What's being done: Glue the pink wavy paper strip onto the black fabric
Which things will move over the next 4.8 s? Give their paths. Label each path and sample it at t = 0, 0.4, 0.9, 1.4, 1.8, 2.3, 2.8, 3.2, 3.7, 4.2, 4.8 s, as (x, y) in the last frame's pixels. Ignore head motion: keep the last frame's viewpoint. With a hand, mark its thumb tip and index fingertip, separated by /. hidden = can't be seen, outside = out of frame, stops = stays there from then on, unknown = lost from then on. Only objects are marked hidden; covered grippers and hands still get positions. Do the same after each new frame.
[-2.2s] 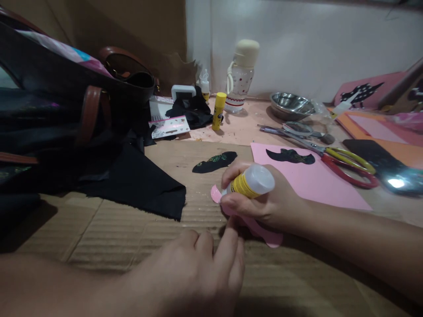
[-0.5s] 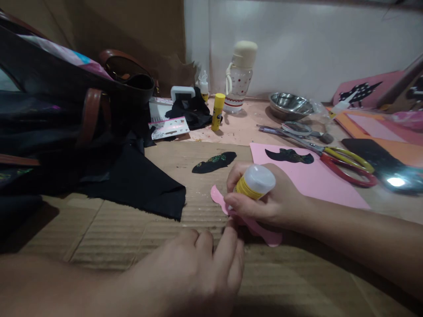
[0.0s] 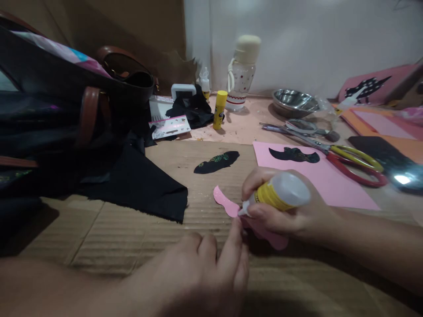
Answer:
clear glue bottle with yellow label: (276, 194) (272, 196) (262, 198) (285, 192) (288, 197) (273, 200) (271, 199) (276, 198) (274, 199) (274, 199) (271, 202)
left hand: (226, 266)/(238, 243) (231, 272)/(241, 255) (231, 268)/(242, 254) (231, 273)/(248, 249) (231, 249)/(235, 233) (223, 225)/(215, 225) (221, 224)/(210, 224) (221, 223)/(215, 220) (223, 223)/(214, 221) stops
right hand: (236, 213)/(247, 204) (231, 221)/(238, 205) (226, 227)/(234, 206) (245, 212)/(253, 202) (249, 223)/(253, 204) (238, 230)/(239, 206) (235, 231)/(240, 208) (236, 221)/(248, 211) (236, 228)/(241, 206) (234, 225)/(244, 210) (231, 224)/(242, 210)

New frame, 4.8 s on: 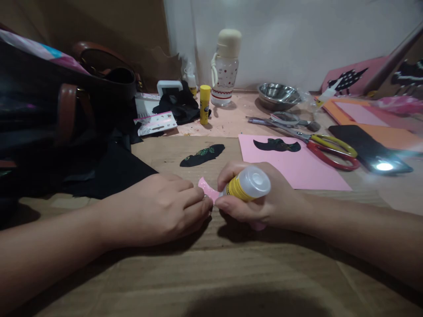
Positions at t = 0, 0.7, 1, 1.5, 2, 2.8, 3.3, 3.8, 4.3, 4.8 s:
clear glue bottle with yellow label: (245, 186) (251, 183) (259, 183) (255, 187) (254, 189) (256, 191) (274, 194) (274, 199) stops
left hand: (205, 210)/(197, 211) (203, 211)/(198, 211) (205, 210)/(207, 206) (203, 210)/(203, 209) (205, 210)/(195, 213) (209, 217)/(204, 220) (211, 214)/(211, 214) (210, 215)/(213, 215) (211, 216)/(209, 218) (209, 214)/(214, 213)
right hand: (209, 208)/(220, 196) (213, 204)/(228, 195) (223, 202)/(240, 204) (218, 213)/(230, 198) (217, 209)/(229, 198) (217, 213)/(234, 204) (234, 212)/(244, 207) (236, 219)/(243, 207) (234, 217)/(244, 209) (234, 219)/(245, 213)

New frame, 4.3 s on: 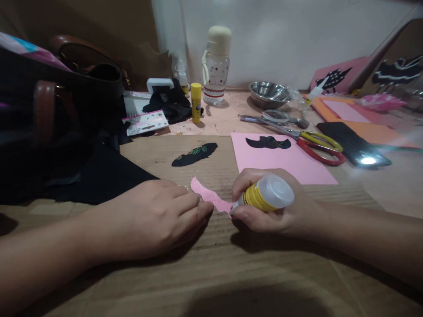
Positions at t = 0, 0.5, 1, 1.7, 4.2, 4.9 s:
clear glue bottle with yellow label: (264, 195) (266, 196) (274, 197) (288, 203) (287, 170) (258, 187)
left hand: (203, 214)/(202, 217) (202, 213)/(207, 212) (200, 215)/(212, 208) (195, 216)/(211, 208) (188, 237)/(217, 238) (202, 233)/(214, 234)
right hand: (225, 215)/(235, 206) (226, 217)/(237, 210) (237, 217)/(246, 211) (248, 223)/(255, 215) (259, 161)/(264, 181) (221, 209)/(240, 204)

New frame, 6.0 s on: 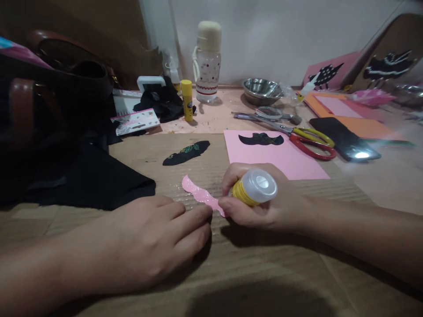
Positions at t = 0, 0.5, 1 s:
clear glue bottle with yellow label: (252, 189) (261, 188) (257, 187)
left hand: (190, 233)/(206, 230) (185, 228)/(208, 230) (182, 229)/(206, 231)

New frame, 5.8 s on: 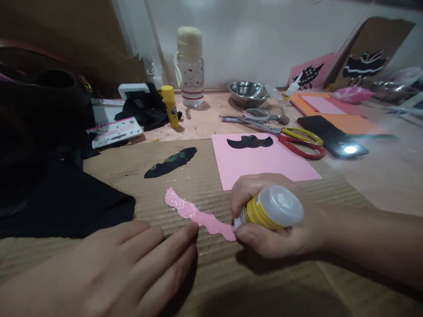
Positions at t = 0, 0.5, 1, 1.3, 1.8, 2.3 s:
clear glue bottle with yellow label: (270, 210) (298, 274) (254, 185) (234, 143) (157, 136) (195, 115)
right hand: (228, 238)/(242, 226) outside/(258, 261) unknown

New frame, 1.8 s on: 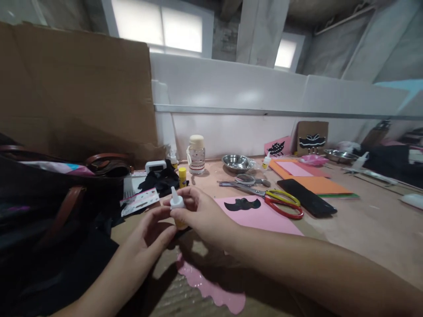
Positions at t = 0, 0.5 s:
clear glue bottle with yellow label: (178, 210) (199, 184)
left hand: (174, 224)/(173, 212) (179, 232)/(183, 222)
right hand: (167, 210)/(173, 196) (192, 183)/(194, 177)

